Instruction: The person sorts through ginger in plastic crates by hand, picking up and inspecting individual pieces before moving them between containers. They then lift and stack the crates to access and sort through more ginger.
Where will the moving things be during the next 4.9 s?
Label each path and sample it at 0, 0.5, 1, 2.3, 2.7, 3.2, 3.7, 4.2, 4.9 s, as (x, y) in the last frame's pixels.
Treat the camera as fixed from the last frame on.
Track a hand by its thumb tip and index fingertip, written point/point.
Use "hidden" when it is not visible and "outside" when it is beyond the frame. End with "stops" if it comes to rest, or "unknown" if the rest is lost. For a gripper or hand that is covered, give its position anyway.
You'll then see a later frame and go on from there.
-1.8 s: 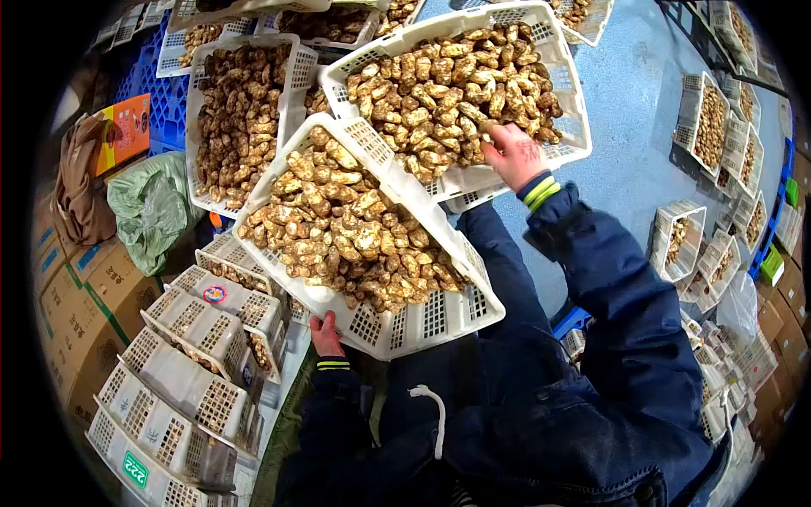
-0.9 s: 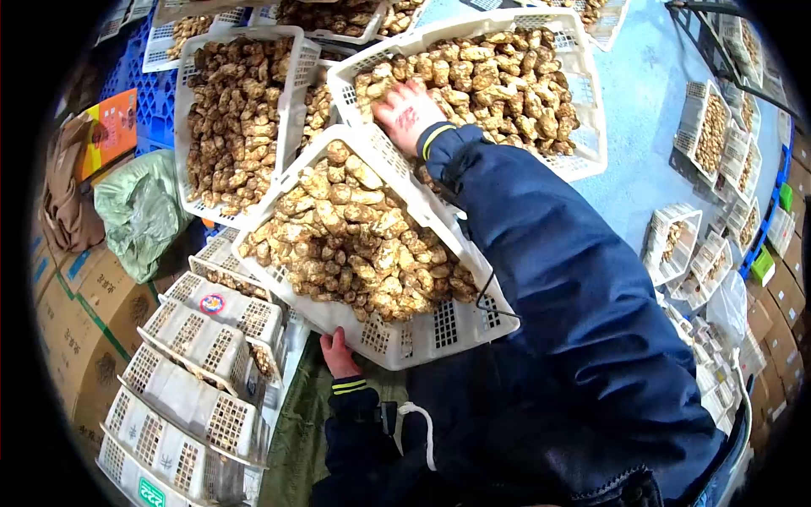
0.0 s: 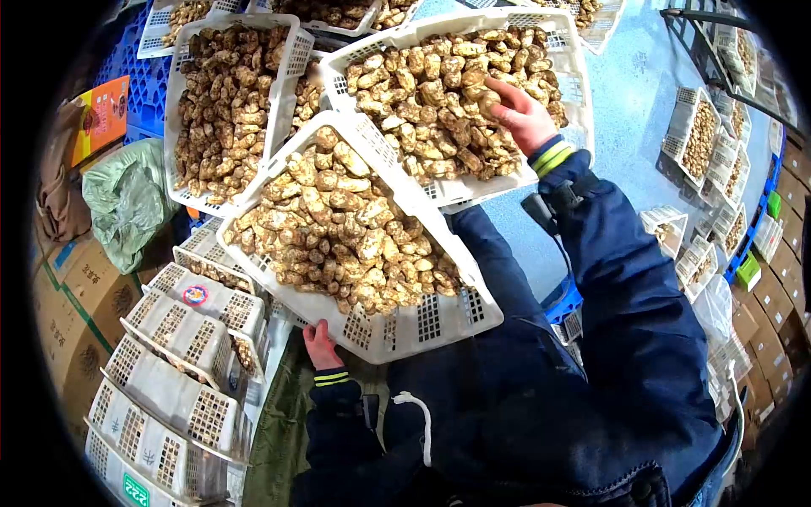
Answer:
small pale ginger piece: (490, 99) (578, 37) hidden hidden hidden hidden hidden hidden hidden
elongated ginger piece: hidden hidden (489, 115) (471, 100) (572, 42) hidden hidden hidden hidden
right hand: (489, 104)/(483, 78) (578, 59)/(575, 43) (483, 122)/(476, 97) (486, 100)/(467, 74) (565, 57)/(557, 46) (476, 114)/(466, 86) (397, 57)/(417, 44) (397, 69)/(408, 52) (501, 108)/(484, 84)

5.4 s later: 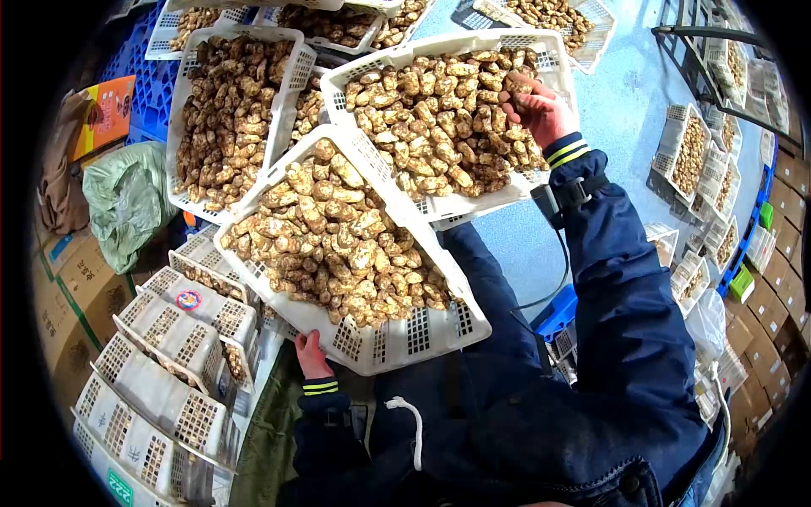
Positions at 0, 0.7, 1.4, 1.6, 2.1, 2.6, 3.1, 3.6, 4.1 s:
white plastic crate of ginger: (345, 251) (344, 251) (350, 258) (347, 258) (370, 323) (337, 270) (344, 253) stops
plump brown ginger piece: (518, 84) (495, 112) (298, 186) (185, 348) (115, 387) hidden hidden hidden hidden
left hand: (313, 329)/(307, 325) (313, 329)/(308, 325) (312, 320)/(311, 316) (319, 314)/(321, 310) (325, 309)/(323, 300) (308, 330)/(312, 324) (304, 325)/(308, 324) stops
right hand: (521, 90)/(511, 74) (503, 112)/(488, 93) (296, 204)/(285, 164) (184, 356)/(176, 334) (123, 394)/(103, 374) (225, 291)/(215, 268) (468, 117)/(467, 95) (448, 114)/(449, 94) (420, 126)/(400, 104)

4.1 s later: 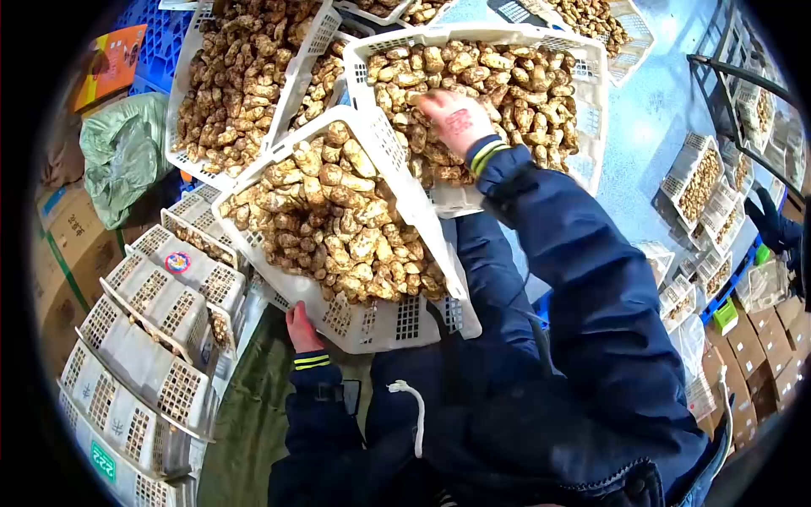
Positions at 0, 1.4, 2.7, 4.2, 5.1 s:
white plastic crate of ginger: (342, 231) (344, 229) (344, 228) (360, 234) (330, 242)
small knobby ginger piece: hidden (496, 124) (493, 129) (505, 105) hidden
right hand: (445, 113)/(428, 88) (502, 132)/(492, 112) (497, 132)/(487, 118) (502, 107)/(488, 87) (224, 340)/(220, 339)

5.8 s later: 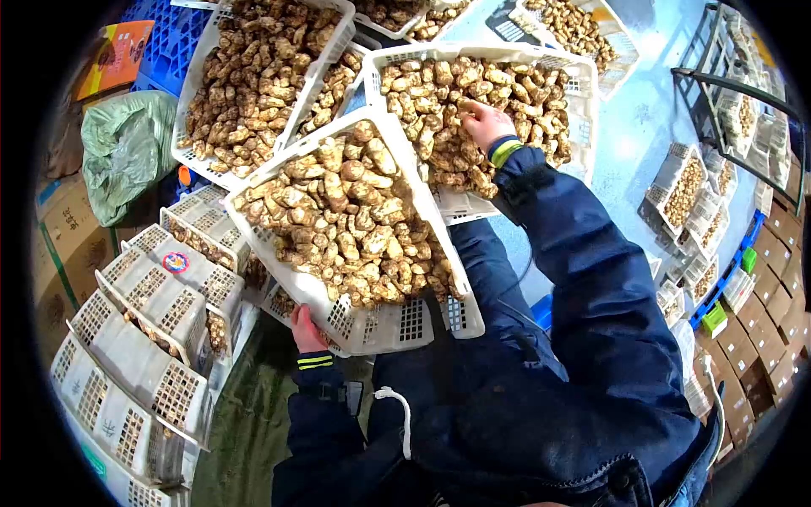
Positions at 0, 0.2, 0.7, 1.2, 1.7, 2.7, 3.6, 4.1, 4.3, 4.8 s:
long tan ginger piece: hidden (444, 109) (483, 141) (499, 181) (534, 172) (540, 146) hidden hidden hidden hidden
oblong ginger piece: hidden hidden hidden hidden hidden hidden (504, 92) (518, 119) (511, 117) (544, 130)
right hand: (467, 114)/(466, 104) (454, 113)/(453, 109) (502, 141)/(478, 128) (515, 175)/(493, 176) (543, 163)/(531, 160) (557, 140)/(545, 123) (516, 99)/(509, 86) (534, 111)/(515, 99) (525, 124)/(506, 99) (554, 126)/(540, 112)

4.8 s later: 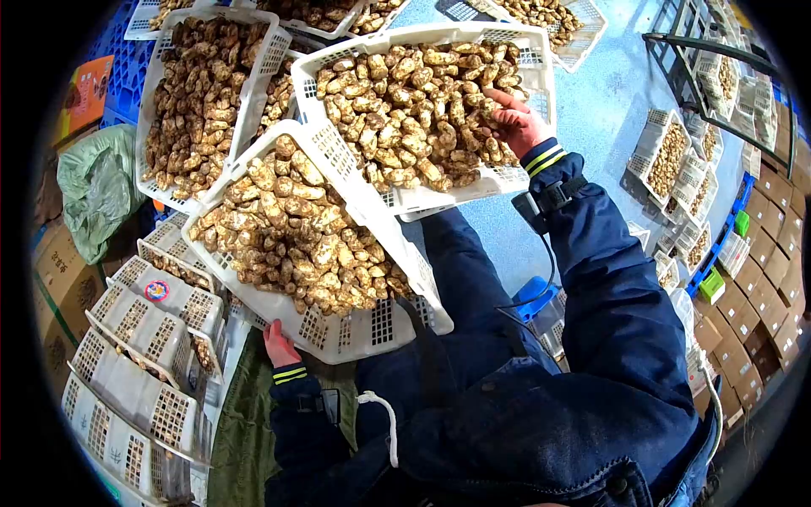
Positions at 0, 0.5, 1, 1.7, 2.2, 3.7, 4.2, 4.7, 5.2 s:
oblong ginger piece: (490, 110) (536, 61) hidden hidden hidden hidden hidden hidden hidden
right hand: (501, 104)/(485, 91) (547, 51)/(539, 44) (423, 147)/(410, 126) (416, 137)/(412, 128) (388, 126)/(389, 108) (493, 107)/(489, 98) (410, 162)/(400, 144) (461, 136)/(462, 115) (465, 131)/(452, 109)

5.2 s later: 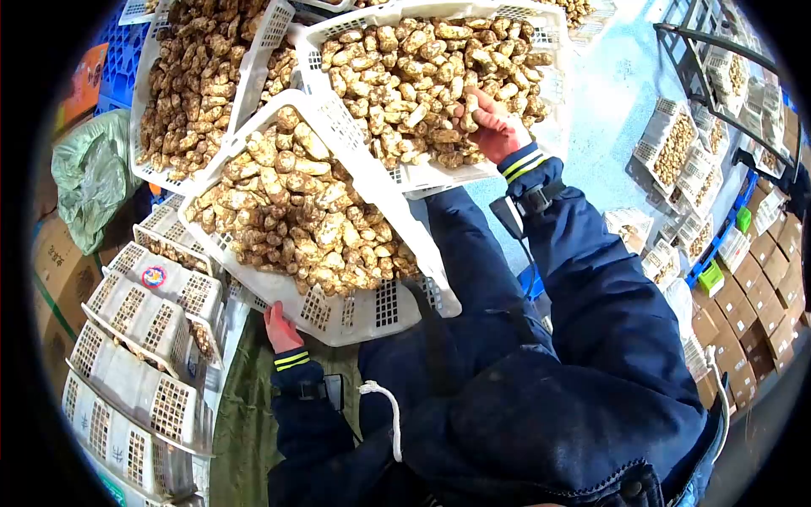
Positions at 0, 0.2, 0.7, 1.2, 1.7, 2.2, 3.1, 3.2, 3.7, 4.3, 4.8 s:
white plastic crate of ginger: (313, 218) (313, 218) (313, 218) (312, 217) (311, 218) (312, 217) (313, 217) (312, 217) (312, 216) (334, 261) (458, 357)
slender ginger piece: (469, 113) (461, 114) (483, 91) (441, 150) (466, 135) (537, 71) hidden hidden hidden hidden hidden
small round ginger piece: hidden hidden hidden hidden hidden hidden (492, 121) (501, 117) (514, 126) hidden hidden
left hand: (276, 302)/(274, 296) (276, 300)/(274, 296) (276, 300)/(274, 296) (278, 301)/(275, 297) (276, 301)/(274, 296) (279, 302)/(275, 297) (276, 301)/(274, 298) (278, 302)/(276, 298) (276, 302)/(273, 297) (244, 340)/(259, 329) (298, 330)/(332, 336)
right hand: (481, 107)/(466, 85) (475, 107)/(454, 89) (464, 97)/(478, 77) (444, 139)/(433, 133) (485, 125)/(460, 109) (551, 61)/(542, 53) (492, 126)/(492, 111) (496, 126)/(494, 106) (526, 120)/(508, 110) (453, 264)/(448, 234) (592, 313)/(578, 307)

